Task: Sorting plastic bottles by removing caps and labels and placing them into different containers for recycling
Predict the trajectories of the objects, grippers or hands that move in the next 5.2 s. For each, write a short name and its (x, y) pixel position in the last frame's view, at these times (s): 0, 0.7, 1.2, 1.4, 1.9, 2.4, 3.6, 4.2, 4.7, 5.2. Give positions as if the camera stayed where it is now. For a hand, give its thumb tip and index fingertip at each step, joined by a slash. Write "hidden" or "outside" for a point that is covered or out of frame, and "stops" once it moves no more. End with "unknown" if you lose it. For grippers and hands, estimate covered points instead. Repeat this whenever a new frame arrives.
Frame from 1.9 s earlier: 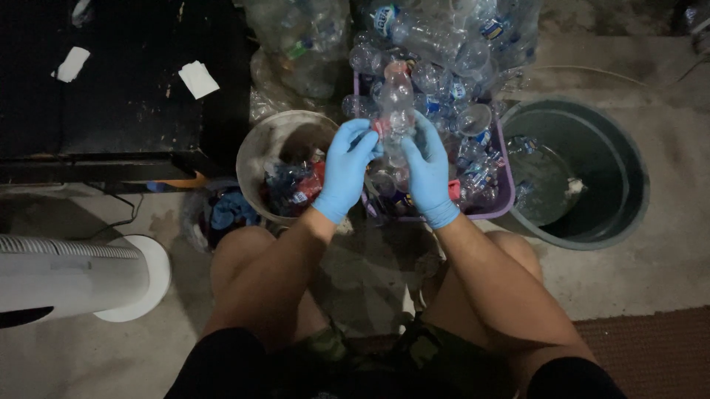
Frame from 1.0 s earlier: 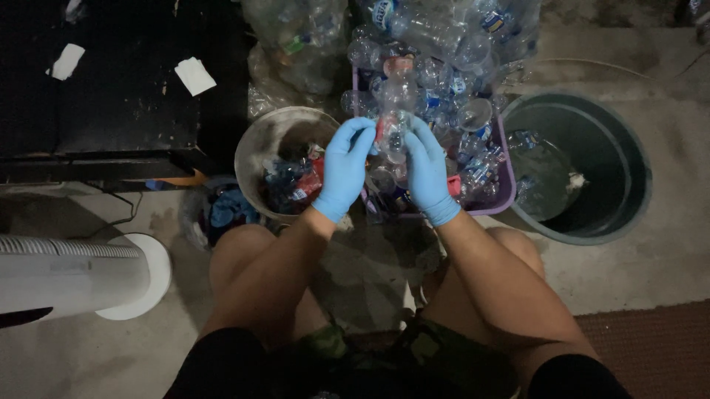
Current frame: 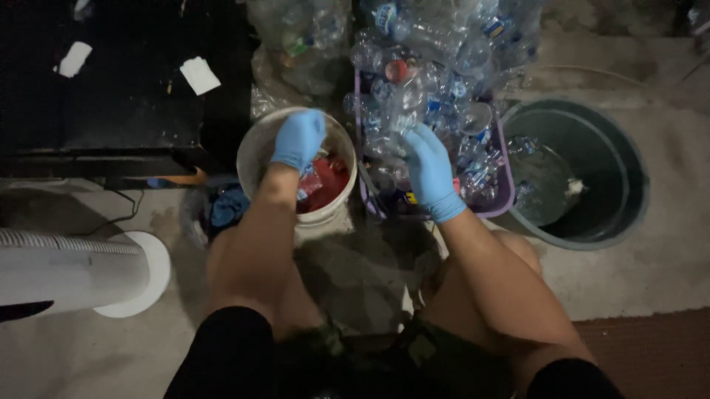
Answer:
small clear bottle with red neck ring: (406, 113) (384, 164) (377, 167) (375, 164) (374, 157) (366, 160) (380, 152) (591, 122) (594, 212) (561, 219)
left hand: (324, 131)/(319, 128) (385, 151)/(405, 128) (387, 136)/(391, 128) (377, 136)/(379, 129) (380, 116)/(386, 111) (372, 116)/(374, 110) (377, 122)/(379, 115) (435, 201)/(429, 186) (437, 203)/(437, 195) (437, 205)/(436, 199)
right hand: (401, 133)/(405, 120) (387, 196)/(370, 181) (370, 191)/(371, 189) (369, 180)/(371, 176) (365, 169)/(368, 174) (356, 171)/(358, 177) (383, 174)/(387, 176) (567, 142)/(568, 138) (575, 227)/(572, 235) (564, 219)/(561, 240)

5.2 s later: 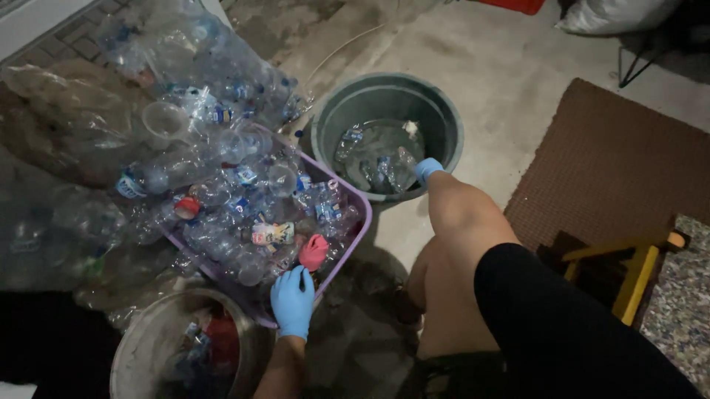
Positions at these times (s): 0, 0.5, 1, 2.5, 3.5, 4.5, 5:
small clear bottle with red neck ring: (407, 163) (391, 164) hidden hidden hidden hidden hidden
large clear bottle with blue neck ring: (222, 218) (222, 218) (222, 218) (222, 218) (146, 277) (159, 278) (158, 289)
blue and yellow bottle label: hidden hidden hidden hidden (79, 276) (113, 300) (112, 305)
left hand: (306, 274)/(302, 269) (305, 271)/(301, 274) (291, 292)/(285, 294) (271, 305)/(272, 310) (166, 298)/(180, 287) (137, 276)/(119, 283) (121, 292)/(113, 294)
right hand: (407, 162)/(424, 172) (406, 161)/(409, 160) (323, 157)/(324, 152) (213, 249)/(200, 232) (144, 303)/(118, 310) (170, 344)/(172, 303) (239, 349)/(232, 316)

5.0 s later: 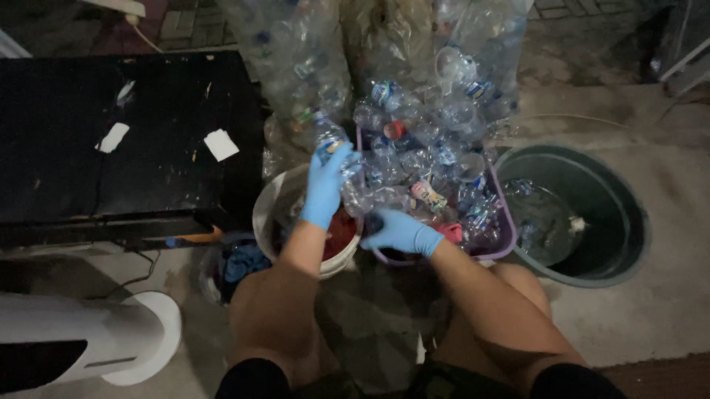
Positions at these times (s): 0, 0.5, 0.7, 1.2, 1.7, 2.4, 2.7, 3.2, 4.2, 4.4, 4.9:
large clear bottle with blue neck ring: (341, 164) (333, 163) (338, 165) (337, 169) (354, 181) (364, 191) (340, 181) (336, 184) (331, 167) (330, 166) (330, 155)
blue and yellow bottle label: (332, 147) (322, 144) (329, 146) (327, 152) (347, 161) (361, 171) (334, 164) (328, 163) (317, 146) (316, 145) (318, 134)
black-handled scissors: (373, 224) (383, 232) (381, 233) (381, 223) (399, 190) (389, 193) (374, 209) (371, 209) (395, 193) (387, 198) (380, 211)
left hand: (345, 146)/(336, 142) (334, 145)/(329, 143) (341, 147)/(333, 143) (340, 151)/(330, 144) (352, 163)/(354, 152) (371, 176)/(365, 166) (332, 161)/(341, 153) (315, 159)/(335, 146) (315, 147)/(324, 145) (314, 142)/(325, 142) (313, 136)/(322, 134)
right hand: (361, 251)/(369, 226) (381, 249)/(385, 247) (375, 243)/(376, 236) (377, 229)/(379, 230) (401, 181)/(398, 176) (384, 189)/(381, 185) (372, 212)/(365, 200) (363, 226)/(358, 210) (389, 195)/(385, 192) (382, 201)/(373, 194) (380, 210)/(367, 216)

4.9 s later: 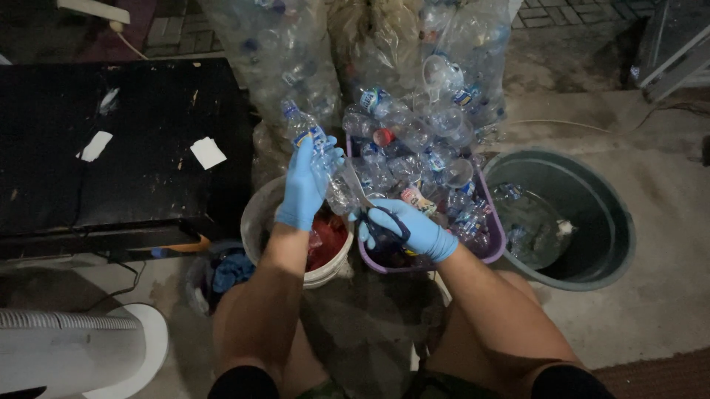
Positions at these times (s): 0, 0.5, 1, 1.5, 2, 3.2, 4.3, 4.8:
large clear bottle with blue neck ring: (322, 158) (332, 166) (331, 166) (330, 166) (312, 164) (310, 170) (362, 195) (370, 200)
blue and yellow bottle label: (309, 137) (322, 145) (322, 146) (319, 147) (297, 145) (298, 155) (354, 175) (367, 187)
black-handled scissors: (371, 211) (377, 204) (369, 209) (367, 210) (381, 203) (372, 247) hidden hidden
left hand: (305, 139)/(313, 137) (320, 147)/(327, 142) (323, 148)/(327, 140) (326, 153)/(323, 140) (301, 143)/(305, 142) (307, 149)/(299, 149) (366, 179)/(351, 154) (380, 197)/(355, 177)
right hand: (370, 209)/(358, 216) (375, 202)/(362, 205) (366, 209)/(365, 220) (357, 214)/(358, 222) (368, 215)/(374, 202) (383, 251)/(389, 253) (367, 202)/(373, 169) (360, 220)/(377, 170)

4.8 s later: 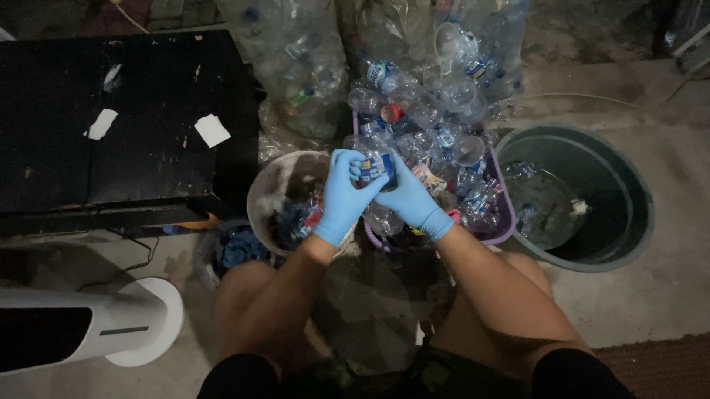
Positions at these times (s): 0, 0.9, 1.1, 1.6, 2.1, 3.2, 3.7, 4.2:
large clear bottle with blue neck ring: (377, 181) (369, 170) (370, 170) (371, 170) (368, 170) (363, 177) (366, 176) (365, 171)
blue and yellow bottle label: (375, 167) (369, 162) (368, 162) (368, 161) (364, 157) (354, 159) (357, 161) (350, 162)
left hand: (388, 178)/(362, 156) (365, 171)/(363, 169) (362, 169)/(358, 166) (360, 171)/(359, 169) (363, 170)/(355, 161) (335, 155)/(330, 155) (352, 167)/(346, 165) (361, 165)/(349, 164)
right hand: (367, 201)/(385, 149) (356, 196)/(390, 142) (356, 197)/(387, 144) (358, 200)/(387, 140) (359, 195)/(387, 139) (353, 204)/(368, 163) (360, 197)/(372, 164) (362, 185)/(373, 156)

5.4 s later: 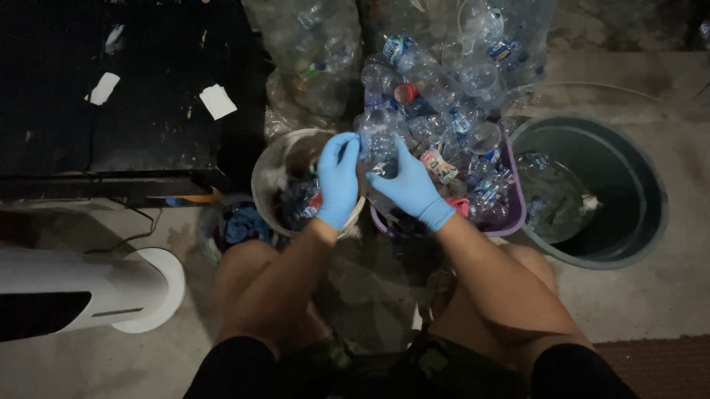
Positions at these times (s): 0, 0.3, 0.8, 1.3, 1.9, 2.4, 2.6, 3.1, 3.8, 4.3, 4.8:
large clear bottle with blue neck ring: (383, 153) (383, 149) (386, 151) (384, 150) (385, 151) (384, 154) (379, 154) (381, 148) (374, 128) (369, 131) (336, 176)
blue and yellow bottle label: (361, 142) (359, 138) (365, 142) (362, 142) (362, 143) (359, 141) (347, 138) (314, 145) (301, 177) (311, 182) hidden
left hand: (360, 142)/(358, 135) (355, 137)/(352, 131) (369, 144)/(365, 134) (381, 150)/(365, 135) (371, 143)/(363, 135) (376, 145)/(362, 131) (354, 138)/(350, 129) (315, 139)/(312, 129) (302, 172)/(301, 169) (298, 172)/(285, 158) (287, 126)/(326, 102)
right hand: (367, 180)/(394, 133) (365, 173)/(398, 127) (356, 181)/(399, 123) (366, 173)/(396, 125) (373, 175)/(397, 125) (375, 172)/(394, 129) (370, 177)/(380, 135) (369, 165)/(384, 131) (361, 137)/(371, 107) (353, 138)/(364, 112) (356, 158)/(316, 176)

